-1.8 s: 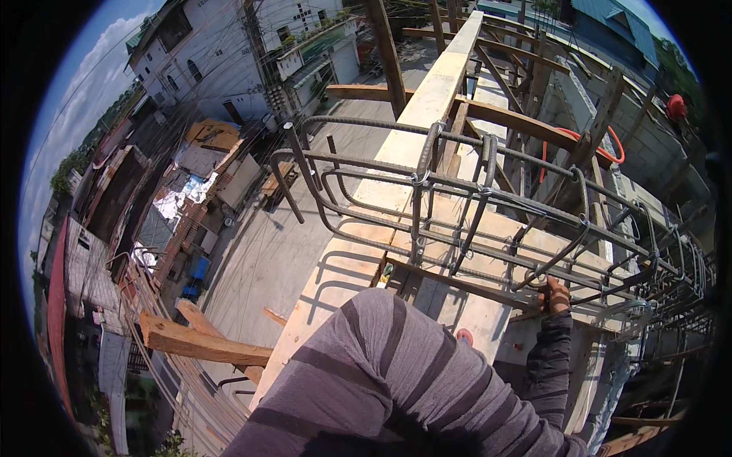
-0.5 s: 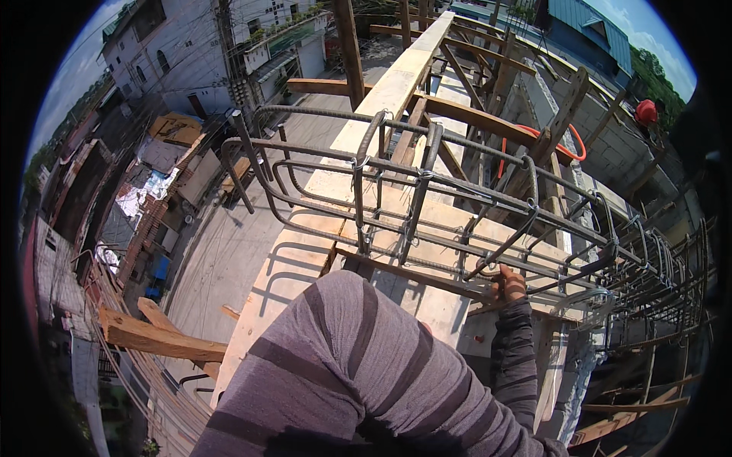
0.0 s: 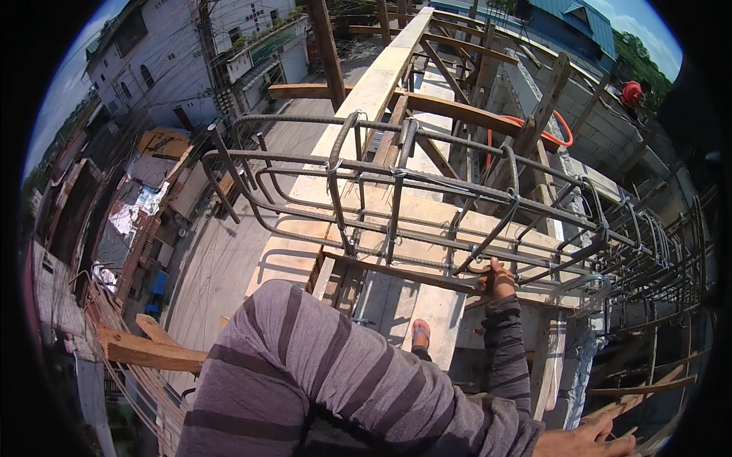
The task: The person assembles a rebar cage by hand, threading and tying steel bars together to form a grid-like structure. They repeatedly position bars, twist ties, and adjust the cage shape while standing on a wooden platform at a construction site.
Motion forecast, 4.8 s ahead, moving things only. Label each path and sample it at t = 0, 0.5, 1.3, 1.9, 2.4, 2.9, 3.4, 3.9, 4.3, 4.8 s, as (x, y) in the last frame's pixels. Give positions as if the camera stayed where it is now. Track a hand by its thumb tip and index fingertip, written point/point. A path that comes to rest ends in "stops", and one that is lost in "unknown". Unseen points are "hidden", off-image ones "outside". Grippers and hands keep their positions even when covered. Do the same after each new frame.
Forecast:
rectangular steel rebar stirrup: hidden hidden hidden (570, 195) (568, 173) (564, 144) (554, 102) (568, 134) (528, 143) (377, 272)
left hand: outside outside/(532, 456) (369, 262)/(366, 243) (450, 181)/(428, 205) (449, 167)/(437, 191) (452, 170)/(440, 197) (460, 168)/(444, 187) (470, 170)/(446, 187) (389, 278)/(386, 243) (299, 298)/(316, 314)
right hand: (494, 259)/(488, 268) (489, 259)/(487, 270) (673, 164)/(669, 175) (571, 185)/(576, 189) (521, 191)/(525, 194) (565, 116)/(566, 120) (546, 249)/(549, 252) (523, 289)/(529, 291) (654, 181)/(654, 186) (473, 305)/(477, 290)

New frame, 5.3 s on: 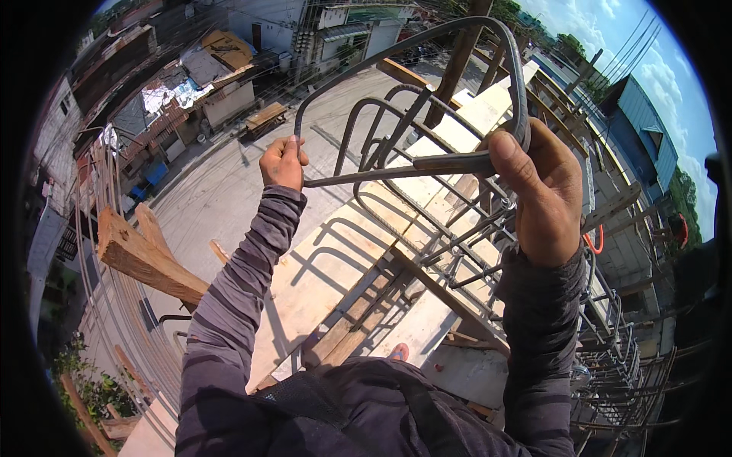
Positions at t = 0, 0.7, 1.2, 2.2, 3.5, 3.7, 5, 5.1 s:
rectangular steel rebar stirrup: (412, 109) (406, 112) (401, 122) (414, 134) (402, 134) (416, 129) (402, 150) (400, 154)
left hand: (293, 136)/(302, 143) (336, 129)/(338, 136) (338, 137)/(342, 133) (337, 125)/(338, 130) (330, 108)/(334, 117) (335, 94)/(339, 104) (327, 148)/(344, 146) (353, 159)/(362, 161)
right hand: (498, 146)/(492, 143) (451, 93)/(455, 107) (440, 99)/(475, 110) (434, 88)/(421, 94) (471, 112)/(470, 107) (485, 111)/(479, 108) (436, 167)/(456, 147) (438, 167)/(460, 152)

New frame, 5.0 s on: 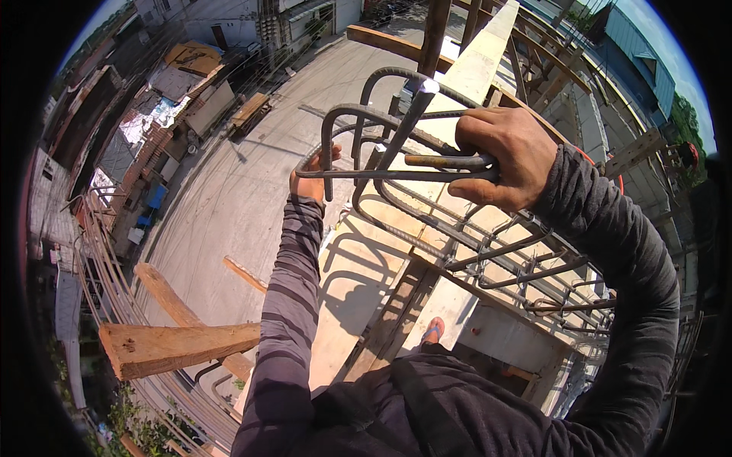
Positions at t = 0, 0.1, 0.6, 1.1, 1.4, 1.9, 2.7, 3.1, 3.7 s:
rectangular steel rebar stirrup: (400, 149) (399, 151) (406, 150) (392, 145) (396, 118) (411, 129) stops
left hand: (311, 155)/(330, 145) (344, 158)/(356, 156) (355, 160)/(363, 169) (304, 139)/(323, 143) (301, 92)/(327, 100) (283, 96)/(298, 92) (292, 102)/(304, 91) (296, 99)/(308, 90) (300, 99)/(314, 87)
right hand: (454, 191)/(475, 150) (457, 186)/(482, 156) (455, 182)/(482, 155) (477, 185)/(501, 165) (469, 178)/(508, 165) (504, 92)/(500, 112) (582, 100)/(569, 86) (423, 99)/(426, 98) (444, 107)/(436, 104)

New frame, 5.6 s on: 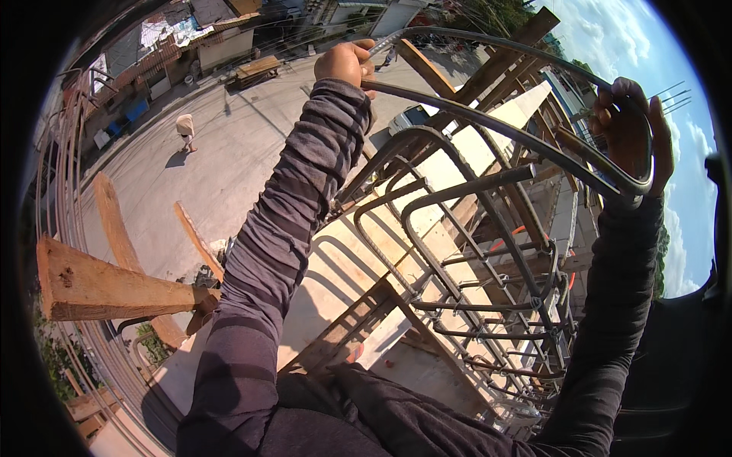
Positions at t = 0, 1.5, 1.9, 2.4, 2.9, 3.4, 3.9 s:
rectangular steel rebar stirrup: (509, 103) (424, 143) (415, 141) (417, 137) (405, 144) (402, 147) (397, 142)
left hand: (363, 58)/(373, 49) (337, 172)/(350, 194) (342, 192)/(343, 191) (344, 193)/(345, 190) (344, 187)/(340, 192) (350, 190)/(340, 188) (304, 168)/(328, 175)
right hand: (648, 100)/(615, 86) (497, 105)/(498, 135) (485, 106)/(488, 132) (493, 130)/(474, 106) (451, 137)/(456, 91) (435, 136)/(454, 99) (434, 110)/(448, 92)

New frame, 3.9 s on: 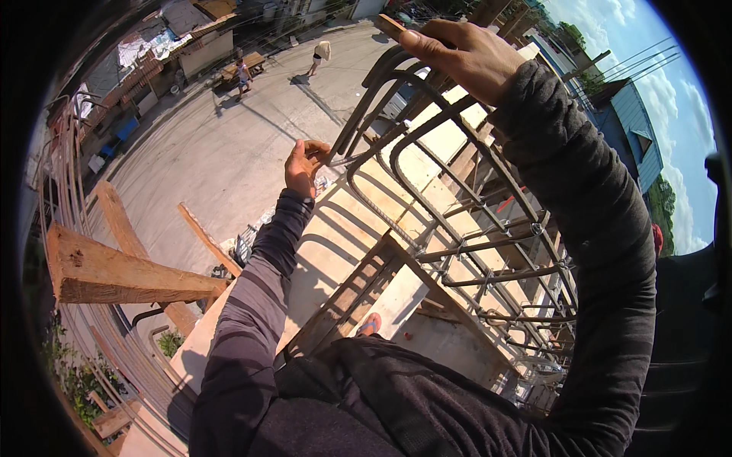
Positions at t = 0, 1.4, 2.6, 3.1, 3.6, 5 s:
rectangular steel rebar stirrup: (377, 97) (386, 122) (396, 115) (405, 132) (373, 111) (406, 98)
left hand: (296, 139)/(320, 143) (355, 179)/(341, 184) (366, 188)/(359, 178) (388, 165)/(381, 155) (395, 153)/(379, 146) (405, 100)/(384, 99)
right hand: (397, 51)/(415, 43) (392, 44)/(406, 43) (456, 87)/(436, 56) (425, 210)/(437, 182) (360, 173)/(367, 171) (454, 88)/(436, 52)

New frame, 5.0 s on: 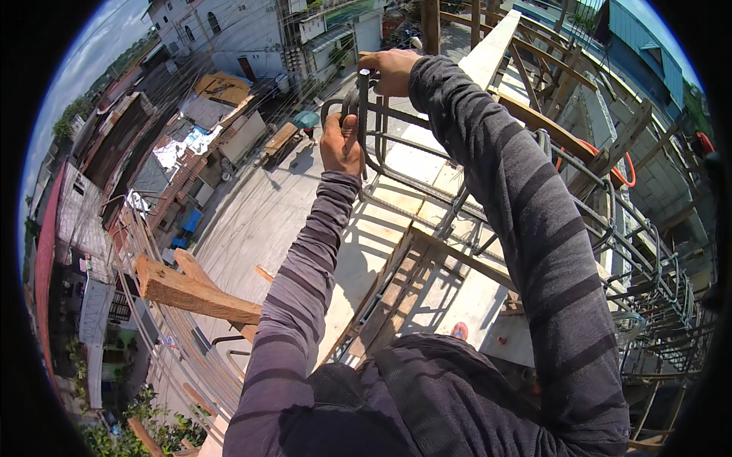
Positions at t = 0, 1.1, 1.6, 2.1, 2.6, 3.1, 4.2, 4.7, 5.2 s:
rectangular steel rebar stirrup: (355, 112) (348, 106) (346, 104) (342, 92) (360, 107) (359, 130) (368, 146) (372, 146) (337, 133)
left hand: (350, 114)/(345, 120) (371, 119)/(349, 119) (351, 116)/(342, 117) (334, 120)/(330, 121) (350, 142)/(343, 133) (354, 161)/(347, 161) (373, 193)/(365, 193) (379, 198)/(370, 192) (345, 157)/(357, 150)
right hand: (382, 87)/(360, 70) (368, 87)/(358, 75) (364, 91)/(360, 76) (359, 68)/(357, 51) (393, 76)/(380, 59) (374, 96)/(375, 81) (359, 127)/(382, 91) (354, 136)/(384, 89) (554, 294)/(560, 243)

